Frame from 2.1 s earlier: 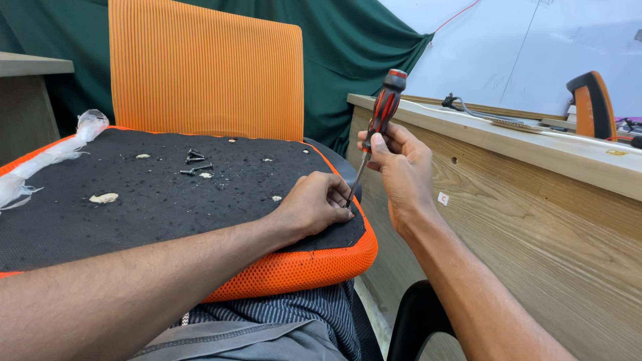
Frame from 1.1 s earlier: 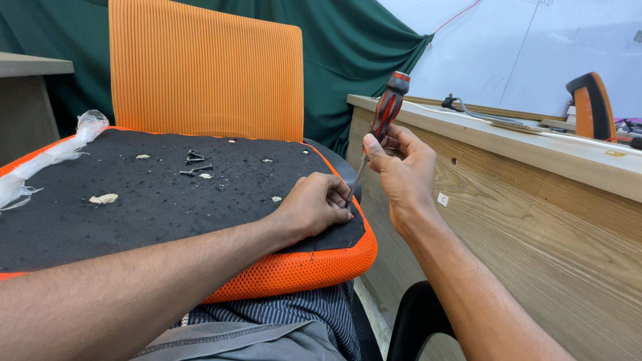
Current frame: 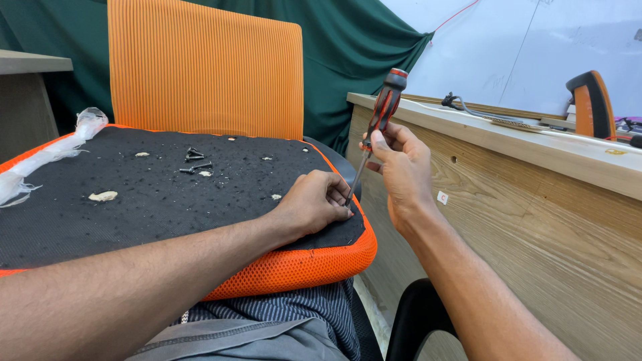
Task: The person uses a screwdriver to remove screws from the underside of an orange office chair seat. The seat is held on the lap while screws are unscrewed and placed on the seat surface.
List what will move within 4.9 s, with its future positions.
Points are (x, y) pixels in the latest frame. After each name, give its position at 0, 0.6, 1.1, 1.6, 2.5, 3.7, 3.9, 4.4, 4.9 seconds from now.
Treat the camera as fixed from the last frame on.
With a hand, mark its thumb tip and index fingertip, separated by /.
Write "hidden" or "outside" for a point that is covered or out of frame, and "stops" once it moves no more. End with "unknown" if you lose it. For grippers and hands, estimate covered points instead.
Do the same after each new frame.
red and black screwdriver: (376, 126) (378, 126) (378, 126) (373, 125) (375, 125) (373, 124) (376, 125) (367, 123) (362, 123)
right hand: (374, 134)/(370, 127) (369, 130)/(368, 129) (368, 135)/(370, 129) (360, 137)/(365, 127) (364, 138)/(363, 124) (360, 134)/(359, 120) (368, 133)/(365, 122) (361, 135)/(357, 127) (354, 138)/(357, 130)

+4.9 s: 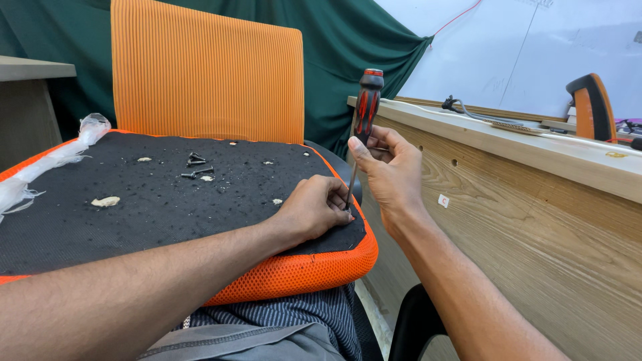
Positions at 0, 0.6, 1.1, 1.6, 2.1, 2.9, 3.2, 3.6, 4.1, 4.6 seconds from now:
right hand: (354, 141)/(357, 134) (365, 135)/(354, 130) (359, 138)/(357, 131) (367, 136)/(360, 129) (362, 137)/(356, 129) (361, 140)/(363, 133) (362, 139)/(361, 132) (358, 142)/(361, 132) stops

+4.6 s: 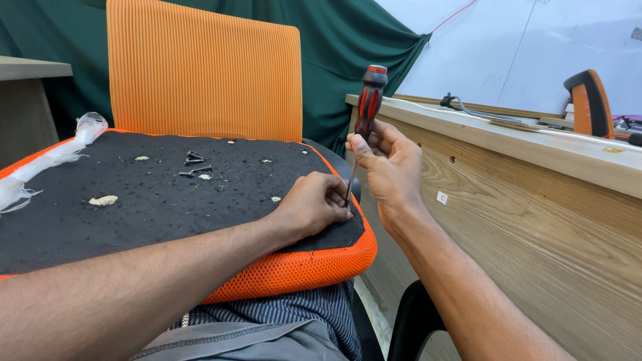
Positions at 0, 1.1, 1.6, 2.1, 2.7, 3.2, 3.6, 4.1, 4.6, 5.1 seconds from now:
right hand: (353, 139)/(356, 122) (364, 136)/(360, 130) (369, 135)/(366, 128) (366, 135)/(366, 125) (358, 139)/(358, 131) (353, 142)/(358, 127) (353, 142)/(356, 130) (355, 140)/(356, 130) (357, 137)/(357, 125) (363, 136)/(364, 121)

